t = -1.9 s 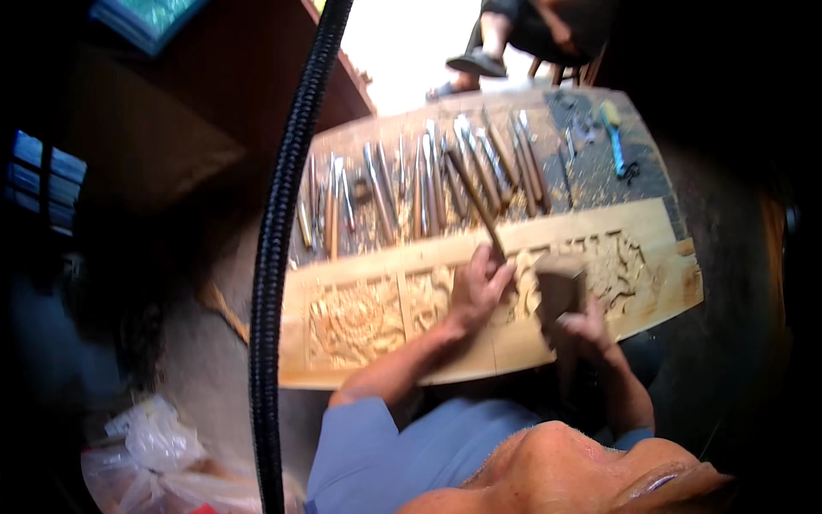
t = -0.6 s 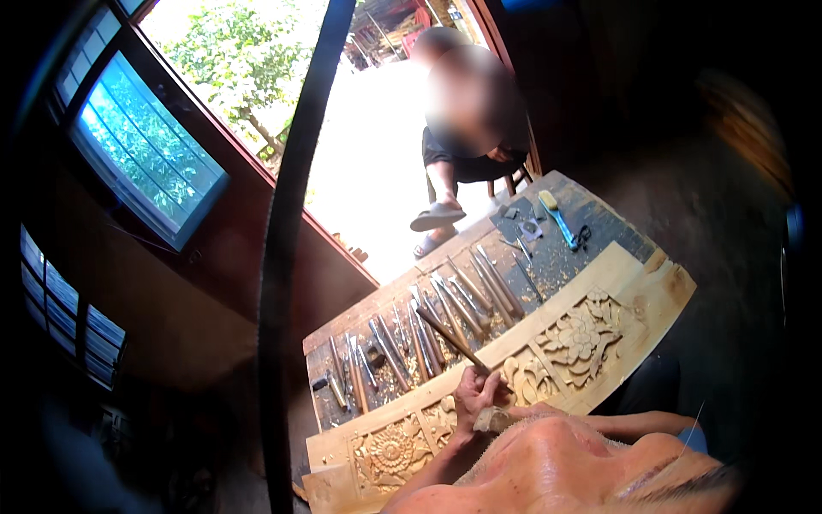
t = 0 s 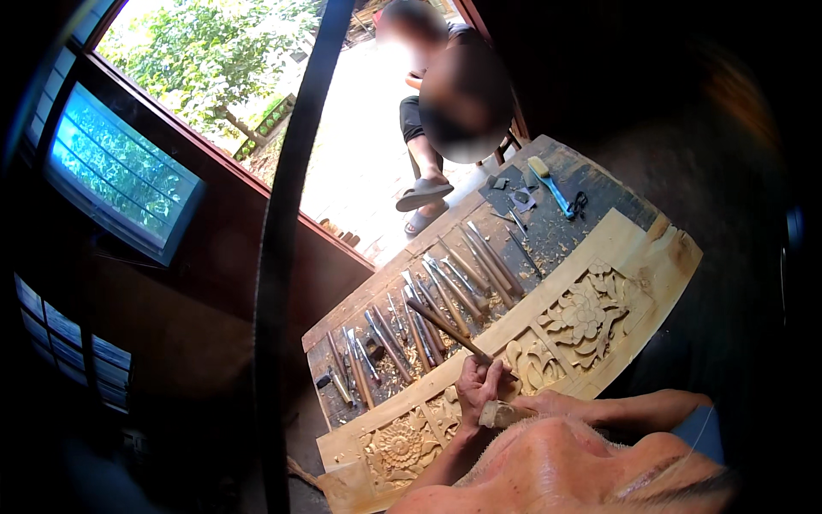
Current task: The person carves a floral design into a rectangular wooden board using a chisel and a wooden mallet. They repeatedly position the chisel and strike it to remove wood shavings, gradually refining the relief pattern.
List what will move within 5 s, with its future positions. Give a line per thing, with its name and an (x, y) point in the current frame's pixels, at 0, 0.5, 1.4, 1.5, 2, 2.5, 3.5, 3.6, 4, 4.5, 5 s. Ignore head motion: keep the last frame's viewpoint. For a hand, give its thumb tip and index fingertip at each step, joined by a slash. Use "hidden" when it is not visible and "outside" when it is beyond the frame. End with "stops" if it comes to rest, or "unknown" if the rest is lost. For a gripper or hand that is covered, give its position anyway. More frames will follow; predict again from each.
long wooden-handled chisel: (455, 335) (455, 331) (441, 343) (402, 341) (323, 332) (326, 330) (334, 330) (329, 336) (385, 364) (420, 389) (430, 386)
wooden mallet: (507, 414) (507, 407) (524, 418) (533, 417) (531, 413) (531, 417) stops
left hand: (496, 360)/(494, 361) (497, 356)/(494, 357) (491, 361)/(487, 362) (452, 355)/(452, 355) (353, 334)/(352, 340) (364, 334)/(361, 339) (361, 335)/(359, 339) (359, 337)/(358, 340) (435, 358)/(429, 357) (460, 383)/(454, 383) (463, 382)/(457, 383)

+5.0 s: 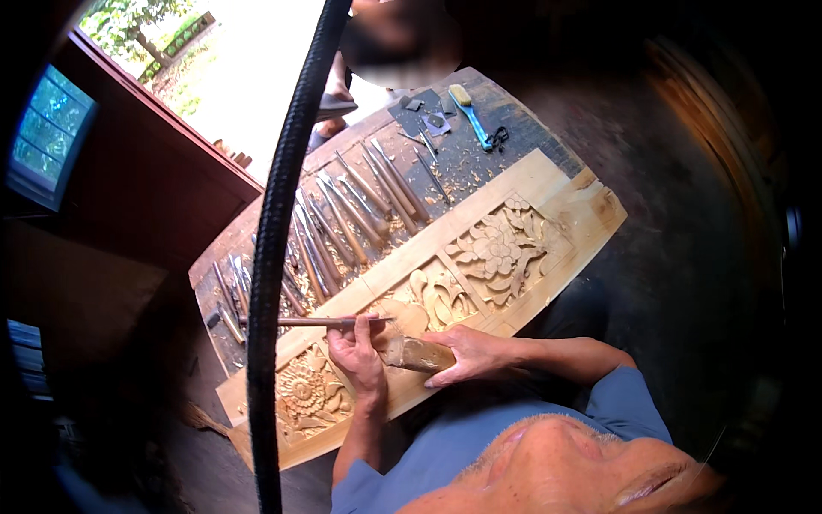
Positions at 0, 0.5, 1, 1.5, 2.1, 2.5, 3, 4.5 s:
long wooden-handled chisel: (324, 321) (324, 285) (330, 285) (327, 283) (340, 278) stops
wooden mallet: (434, 357) (440, 350) (439, 351) (444, 336) (669, 238) (529, 281) (516, 290) (504, 292)
left hand: (361, 316)/(354, 317) (380, 286)/(372, 284) (386, 291)/(379, 289) stops
right hand: (431, 383)/(415, 350) (436, 380)/(424, 350) (435, 381)/(427, 352) (438, 361)/(427, 333) (691, 229)/(662, 167) (527, 258)/(505, 250) (507, 277)/(492, 267) (489, 286)/(484, 282)

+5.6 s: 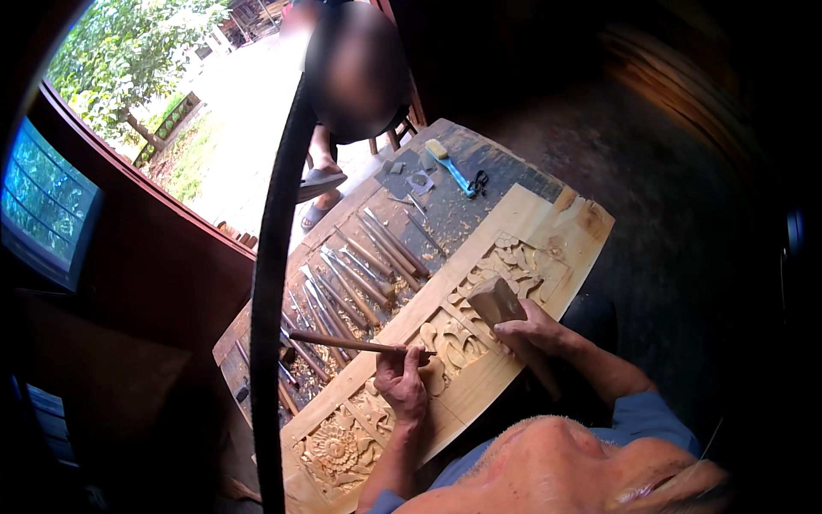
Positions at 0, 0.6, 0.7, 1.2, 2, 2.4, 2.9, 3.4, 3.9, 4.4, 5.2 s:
long wooden-handled chisel: (357, 344) (363, 342) (363, 342) (362, 341) (368, 333) (372, 334) (383, 337) (381, 337) (377, 338) (374, 346) (364, 354)
left hand: (412, 348)/(407, 347) (414, 347)/(408, 347) (414, 347)/(408, 347) (414, 348)/(407, 348) (421, 344)/(416, 343) (429, 345)/(421, 343) (437, 350)/(430, 348) (437, 351)/(430, 350) (433, 350)/(425, 345) (430, 348)/(421, 344) (412, 353)/(415, 347)

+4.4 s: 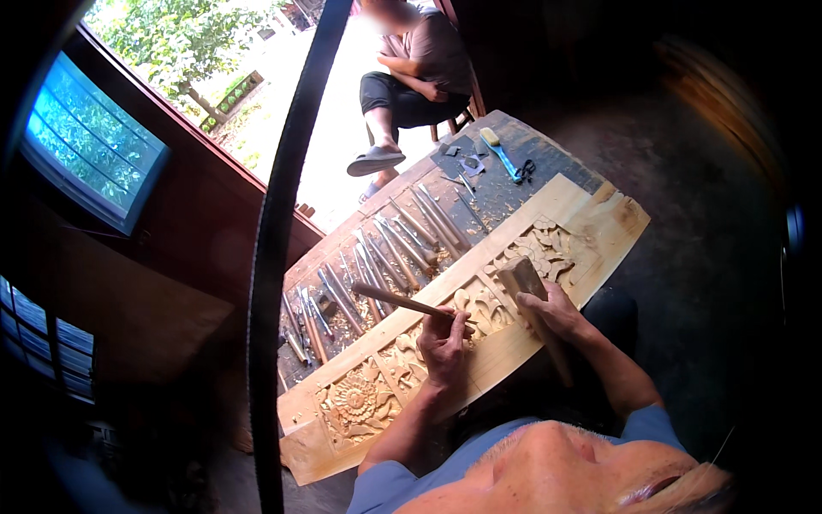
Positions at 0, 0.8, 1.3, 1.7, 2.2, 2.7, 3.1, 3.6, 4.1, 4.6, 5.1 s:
wooden mallet: (537, 312) (537, 314) (544, 313) (545, 304) (493, 355) (487, 375) (488, 377) (488, 377) (488, 376) (488, 377) (514, 335)
left hand: (461, 315)/(453, 309) (443, 315)/(447, 311) stops
right hand: (520, 296)/(513, 289) (520, 300)/(515, 289) (525, 290)/(526, 293) (529, 275)/(528, 289) (491, 369)/(482, 360) (484, 398)/(472, 376) (486, 399)/(471, 376) (486, 399)/(468, 375) (485, 399)/(466, 373) (486, 398)/(470, 374) (506, 342)/(489, 322)

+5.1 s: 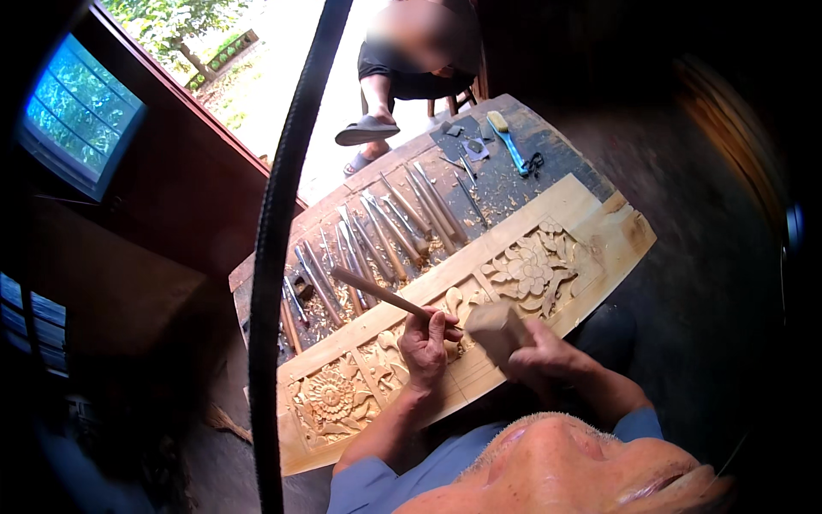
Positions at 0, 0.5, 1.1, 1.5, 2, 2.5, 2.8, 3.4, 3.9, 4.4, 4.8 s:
long wooden-handled chisel: (392, 299) (394, 301) (399, 298) (396, 293) (397, 292) (398, 293) (398, 291) (398, 293) (396, 292) (394, 297) (376, 313)
wooden mallet: (514, 350) (626, 230) (709, 272) (642, 303) (552, 323) (546, 329) (545, 328) (544, 327) (545, 325) (536, 330) (501, 333)
left hand: (439, 313)/(440, 310) (444, 316)/(445, 314) (448, 315)/(450, 313) (446, 311)/(448, 308) (444, 311)/(445, 308) (444, 311)/(445, 308) (444, 311)/(446, 308) (444, 311)/(445, 308) (442, 310)/(444, 310) (440, 312)/(442, 310) (420, 310)/(426, 305)
right hand: (507, 358)/(486, 330) (644, 184)/(611, 183) (749, 246)/(724, 211) (676, 281)/(636, 258) (557, 317)/(534, 309) (539, 325)/(531, 320) (539, 324)/(532, 320) (535, 326)/(530, 312) (535, 326)/(531, 322) (526, 321)/(521, 311) (484, 352)/(497, 303)

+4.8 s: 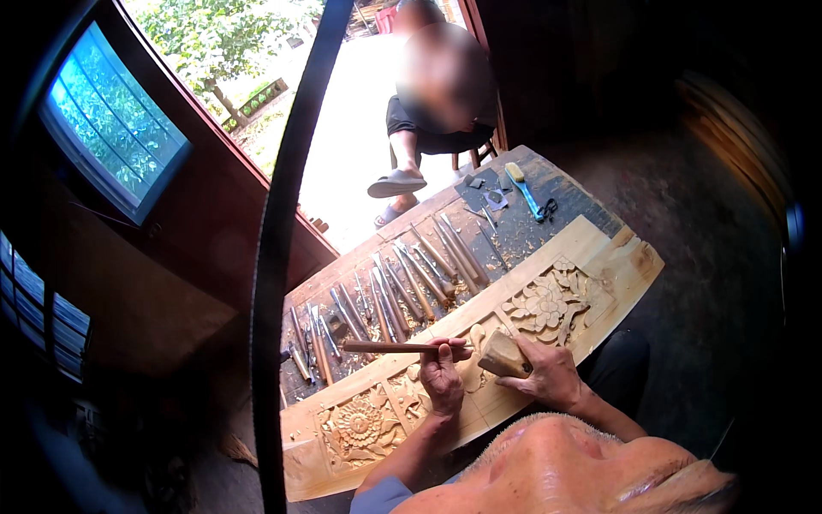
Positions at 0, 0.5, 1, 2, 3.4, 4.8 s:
long wooden-handled chisel: (405, 348) (406, 345) (406, 343) (407, 342) (377, 390) (297, 470)
wooden mallet: (518, 364) (532, 376) (534, 375) (534, 377) (533, 393) (526, 381)
left hand: (444, 345)/(450, 341) (444, 345)/(449, 342) (447, 345)/(450, 341) (448, 344)/(451, 341) (433, 362)/(433, 354) (329, 412)/(317, 388)
right hand: (503, 382)/(514, 337) (499, 394)/(497, 354) (497, 397)/(500, 357) (499, 398)/(499, 357) (484, 404)/(480, 368) (440, 477)/(422, 475)

